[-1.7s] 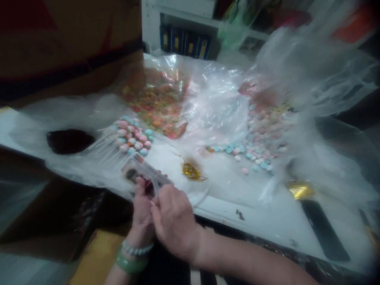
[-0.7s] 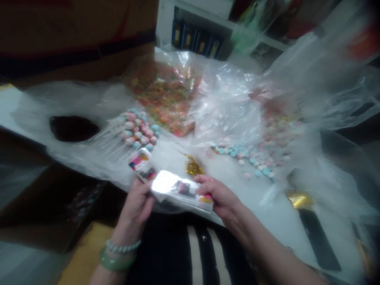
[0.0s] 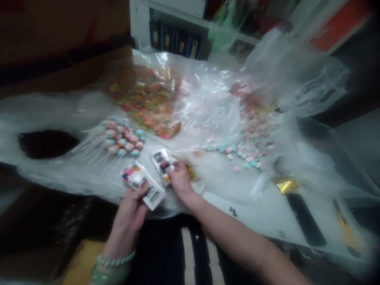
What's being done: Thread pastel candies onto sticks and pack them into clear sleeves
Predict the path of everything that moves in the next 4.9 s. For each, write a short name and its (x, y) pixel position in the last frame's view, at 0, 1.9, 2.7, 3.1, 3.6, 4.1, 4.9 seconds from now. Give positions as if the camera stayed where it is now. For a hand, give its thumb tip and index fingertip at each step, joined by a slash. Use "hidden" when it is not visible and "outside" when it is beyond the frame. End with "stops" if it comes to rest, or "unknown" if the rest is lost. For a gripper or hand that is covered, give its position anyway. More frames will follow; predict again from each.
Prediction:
stack of clear printed sleeves: (164, 166) (178, 168) (169, 169) (171, 167) (171, 164) stops
single clear printed sleeve: hidden hidden hidden (151, 169) (125, 182) (115, 183) (103, 182)
left hand: (151, 188)/(146, 174) (194, 191)/(188, 187) (171, 169)/(163, 174) (157, 172)/(156, 171) (137, 179)/(135, 182) (122, 176)/(120, 180) (111, 178)/(108, 177)

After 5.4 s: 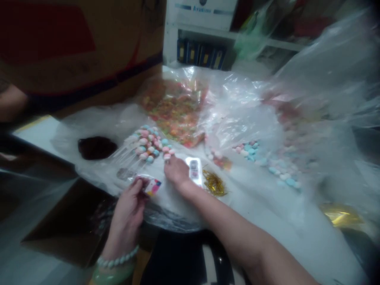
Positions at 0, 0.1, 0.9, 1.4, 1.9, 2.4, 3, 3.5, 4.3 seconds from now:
single clear printed sleeve: (140, 181) (139, 180) (151, 174) (159, 175) (169, 174) (169, 174) (170, 172) (176, 172) (163, 177)
pastel candy skewer: (167, 154) (167, 149) (187, 188) (189, 190) (187, 188) (187, 186) (184, 187) (187, 185) (181, 188)
left hand: (144, 179)/(143, 178) (142, 179)/(143, 178) (156, 173)/(154, 172) (164, 172)/(163, 173) (175, 175)/(175, 175) (178, 175)/(177, 175) (174, 171)/(177, 175) (184, 175)/(184, 177) (170, 172)/(172, 174)
right hand: (169, 165)/(167, 164) (177, 164)/(173, 166) (214, 202)/(211, 207) (213, 205)/(208, 208) (205, 206)/(203, 210) (203, 208)/(201, 207) (198, 210)/(196, 208) (200, 211)/(198, 207) (199, 205)/(196, 209)

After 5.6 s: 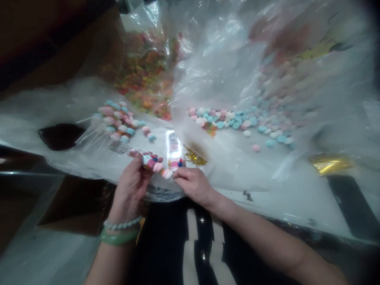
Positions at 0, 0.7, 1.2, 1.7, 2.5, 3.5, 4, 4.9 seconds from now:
single clear printed sleeve: (135, 154) (137, 156) (137, 156) (141, 156) (140, 157) (143, 157) (147, 159) (150, 155)
left hand: (141, 152)/(149, 155) (147, 152)/(153, 154) (145, 152)/(147, 151) (145, 148)/(146, 152) (144, 152)/(149, 156) (141, 149)/(154, 150) (151, 154)/(159, 156) (159, 155)/(161, 153)
right hand: (176, 180)/(176, 185) (171, 179)/(173, 177) (174, 178)/(174, 181) (175, 178)/(172, 184) (174, 176)/(177, 177) (171, 178)/(172, 181) (171, 177)/(173, 178) (172, 175)/(172, 176)

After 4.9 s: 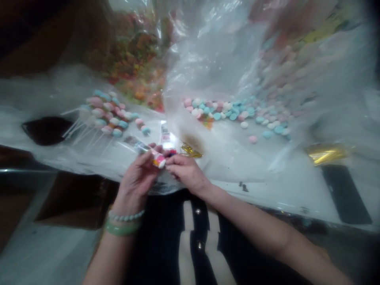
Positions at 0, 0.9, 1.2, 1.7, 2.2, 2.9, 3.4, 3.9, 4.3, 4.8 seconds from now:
single clear printed sleeve: (142, 149) (142, 153) (137, 152) (133, 155) (138, 152) (139, 154) (135, 154) (138, 154) stops
pastel candy skewer: (150, 154) (146, 156) (141, 155) (136, 156) (140, 154) (141, 156) (139, 157) (140, 155) stops
left hand: (153, 149)/(155, 146) (141, 146)/(149, 147) (135, 142)/(144, 147) (135, 146)/(134, 144) (138, 145)/(143, 141) (139, 147)/(147, 148) (123, 144)/(131, 145) (127, 139)/(137, 144) (133, 143)/(141, 146) (135, 145)/(134, 146)
right hand: (167, 168)/(166, 170) (164, 168)/(166, 174) (164, 173)/(165, 177) (162, 173)/(164, 171) (160, 174)/(161, 172) (160, 173)/(158, 176) (164, 172)/(162, 175) (160, 172)/(162, 173) (157, 171)/(159, 172) (165, 169)/(168, 169)

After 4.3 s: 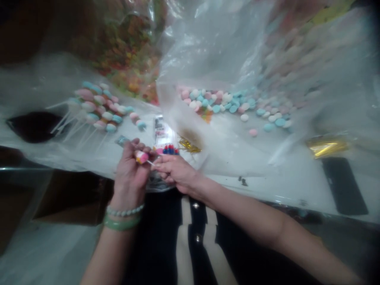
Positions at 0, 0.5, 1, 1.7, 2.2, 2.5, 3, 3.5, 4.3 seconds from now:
single clear printed sleeve: (133, 150) (135, 150) (134, 155) (142, 150) (140, 152) (134, 151) (129, 152) (159, 144) (158, 147)
pastel candy skewer: (135, 151) (137, 151) (137, 157) (142, 150) (140, 152) (134, 151) (129, 152) (159, 144) (158, 147)
left hand: (127, 138)/(135, 142) (129, 141)/(128, 142) (122, 147)/(125, 148) (147, 141)/(147, 146) (160, 150)/(155, 156) (153, 148)/(157, 153) (158, 150)/(161, 148) (169, 162)/(168, 168) (158, 157)/(156, 165)
right hand: (153, 167)/(156, 168) (162, 166)/(165, 166) (162, 167)/(163, 167) (166, 164)/(166, 163) (164, 161)/(154, 146) (163, 165)/(153, 169) (152, 161)/(153, 167) (154, 156)/(157, 146) (199, 151)/(195, 154)

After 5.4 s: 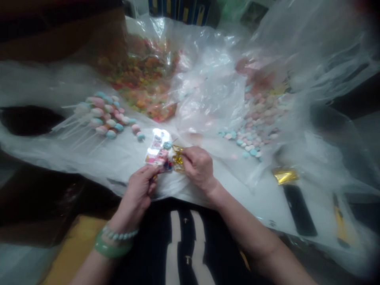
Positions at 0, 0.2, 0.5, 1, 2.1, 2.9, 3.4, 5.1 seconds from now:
single clear printed sleeve: (161, 158) (165, 157) (169, 157) (166, 156) (146, 127) (98, 211) hidden hidden
pastel candy skewer: (161, 158) (165, 157) (169, 157) (166, 156) (146, 127) (98, 211) hidden hidden
gold twist tie: (179, 154) (169, 161) (166, 169) (162, 169) (142, 149) hidden hidden hidden
left hand: (162, 167)/(157, 173) (166, 167)/(160, 174) (169, 169)/(165, 174) (166, 166)/(160, 174) (143, 154)/(143, 157) (91, 220)/(96, 206) (44, 166)/(43, 165) unknown
right hand: (185, 155)/(180, 157) (175, 164)/(172, 167) (169, 171)/(168, 176) (166, 171)/(163, 175) (141, 148)/(144, 157) (119, 203)/(119, 211) (151, 145)/(146, 147) (167, 149)/(165, 148)

